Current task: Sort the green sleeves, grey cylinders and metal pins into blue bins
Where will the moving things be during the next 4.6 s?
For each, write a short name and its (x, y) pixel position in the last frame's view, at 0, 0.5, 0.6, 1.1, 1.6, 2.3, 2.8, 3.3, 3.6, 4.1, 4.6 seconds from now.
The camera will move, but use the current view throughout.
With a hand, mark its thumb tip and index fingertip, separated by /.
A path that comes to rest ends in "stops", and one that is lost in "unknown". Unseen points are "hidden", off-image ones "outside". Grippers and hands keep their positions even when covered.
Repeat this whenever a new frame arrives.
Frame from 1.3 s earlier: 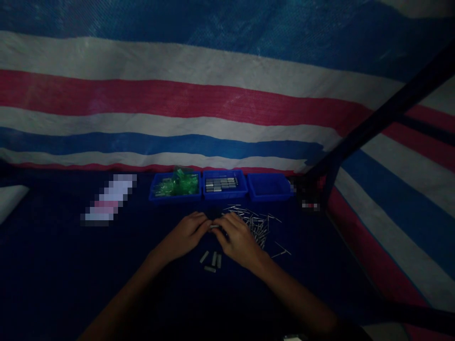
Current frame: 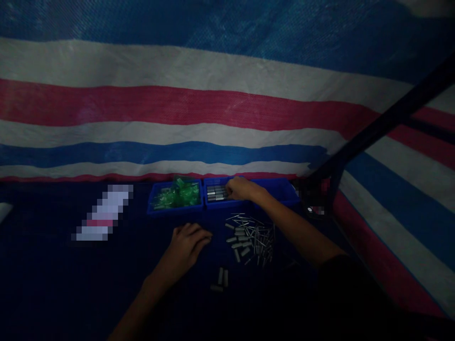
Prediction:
grey cylinder: (209, 244) (214, 241) (215, 243) (239, 192) hidden hidden hidden hidden hidden hidden hidden
grey cylinder: (231, 240) (232, 240) (232, 240) (233, 240) (226, 238) (221, 230) (237, 187) hidden hidden hidden hidden
left hand: (207, 239)/(213, 238) (210, 233)/(210, 222) (212, 235)/(212, 224) (233, 241)/(232, 238) (220, 240)/(223, 238) (221, 228)/(220, 232) (227, 236)/(230, 236) (226, 238)/(229, 239) stops
right hand: (229, 198)/(230, 196) (217, 245)/(213, 242) (218, 246)/(215, 247) (239, 195)/(239, 193) (237, 193)/(237, 190) (225, 235)/(220, 233) (242, 187)/(239, 188) unknown

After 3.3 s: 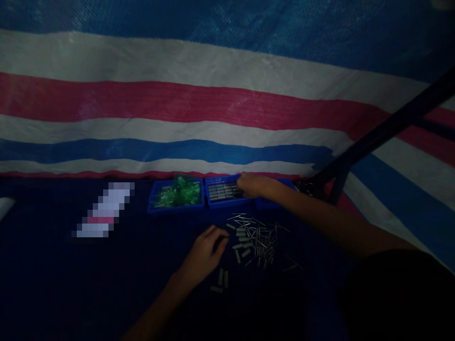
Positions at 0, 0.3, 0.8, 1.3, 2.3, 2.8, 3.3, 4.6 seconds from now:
grey cylinder: (231, 225) (231, 225) (231, 225) (231, 225) (228, 228) (214, 195) (213, 197) hidden
grey cylinder: (221, 278) (221, 278) (221, 278) (221, 278) (221, 278) (222, 270) (222, 262) (228, 194)
grey cylinder: (217, 289) (217, 289) (217, 289) (217, 289) (217, 289) (217, 289) (217, 289) (219, 277)
left hand: (226, 239)/(230, 239) (226, 239)/(230, 240) (226, 240)/(231, 240) (226, 241)/(231, 241) (224, 227)/(227, 231) (225, 272)/(235, 257) (216, 256)/(229, 254) (220, 277)/(219, 276)

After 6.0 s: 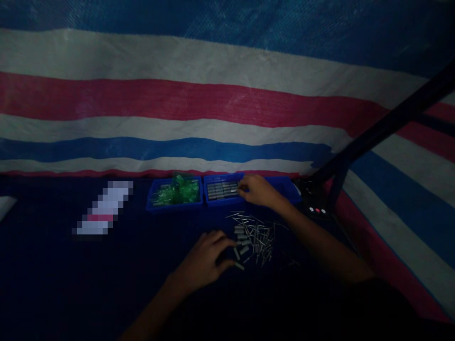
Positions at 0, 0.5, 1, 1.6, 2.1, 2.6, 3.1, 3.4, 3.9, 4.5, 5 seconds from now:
grey cylinder: (239, 266) (239, 266) (239, 266) (234, 263) (232, 240) (240, 188) hidden hidden hidden hidden hidden
grey cylinder: (237, 254) hidden hidden hidden hidden hidden hidden (232, 243) (229, 234) (246, 186) hidden
grey cylinder: (244, 250) (244, 250) (244, 250) (244, 250) (244, 250) (244, 250) (244, 250) (244, 250) (244, 250) (229, 245) (226, 241)
left hand: (232, 259)/(236, 246) (224, 259)/(238, 255) (226, 263)/(234, 259) (229, 257)/(235, 258) (228, 237)/(231, 241) (231, 252)/(237, 246) (228, 252)/(232, 248) (230, 254)/(238, 250) (223, 234)/(226, 234) (228, 246)/(232, 243) (226, 245)/(230, 242)
right hand: (238, 192)/(236, 192) (235, 196)/(235, 195) (240, 193)/(238, 193) (229, 210)/(233, 211) (236, 246)/(230, 242) (243, 192)/(241, 192) (241, 193)/(242, 193) (239, 195)/(240, 194) (232, 218)/(230, 213) (248, 187)/(243, 188) (244, 192)/(244, 192)

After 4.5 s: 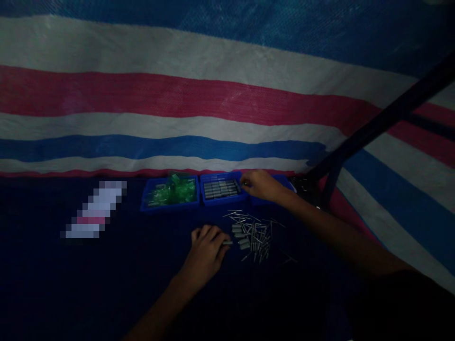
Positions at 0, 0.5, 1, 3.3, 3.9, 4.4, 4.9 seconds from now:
grey cylinder: (227, 243) (223, 239) (223, 241) (221, 244) (222, 246) (219, 249) (224, 242)
left hand: (226, 245)/(230, 241) (225, 243)/(228, 240) (224, 244)/(228, 241) (224, 244)/(228, 241) (226, 243)/(228, 240) (219, 232)/(219, 220) (223, 237)/(224, 232)

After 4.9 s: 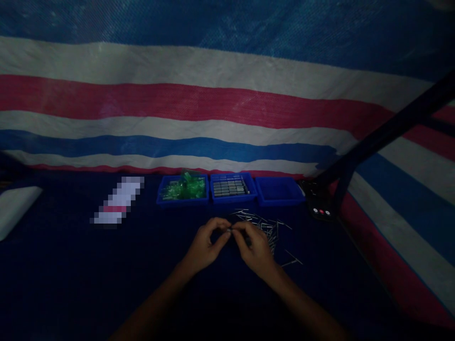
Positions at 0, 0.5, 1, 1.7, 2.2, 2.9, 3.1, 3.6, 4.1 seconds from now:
grey cylinder: (231, 228) (230, 205) (230, 180) hidden hidden hidden hidden hidden hidden
grey cylinder: hidden hidden (242, 235) (229, 224) (243, 190) hidden hidden hidden hidden
grey cylinder: (243, 225) (243, 225) (243, 225) hidden hidden (237, 219) (236, 220) (245, 183) hidden
left hand: (229, 232)/(230, 227) (223, 224)/(225, 216) (238, 243)/(241, 238) (229, 225)/(229, 227) (235, 218)/(237, 208) (233, 216)/(236, 221) (232, 214)/(233, 223) (235, 221)/(235, 221) (232, 216)/(233, 221)
right hand: (236, 231)/(232, 231) (234, 206)/(231, 205) (227, 179)/(228, 177) (234, 234)/(228, 226) (242, 196)/(236, 192) (239, 221)/(234, 214) (239, 222)/(232, 217) (247, 185)/(245, 178) (243, 219)/(239, 216)

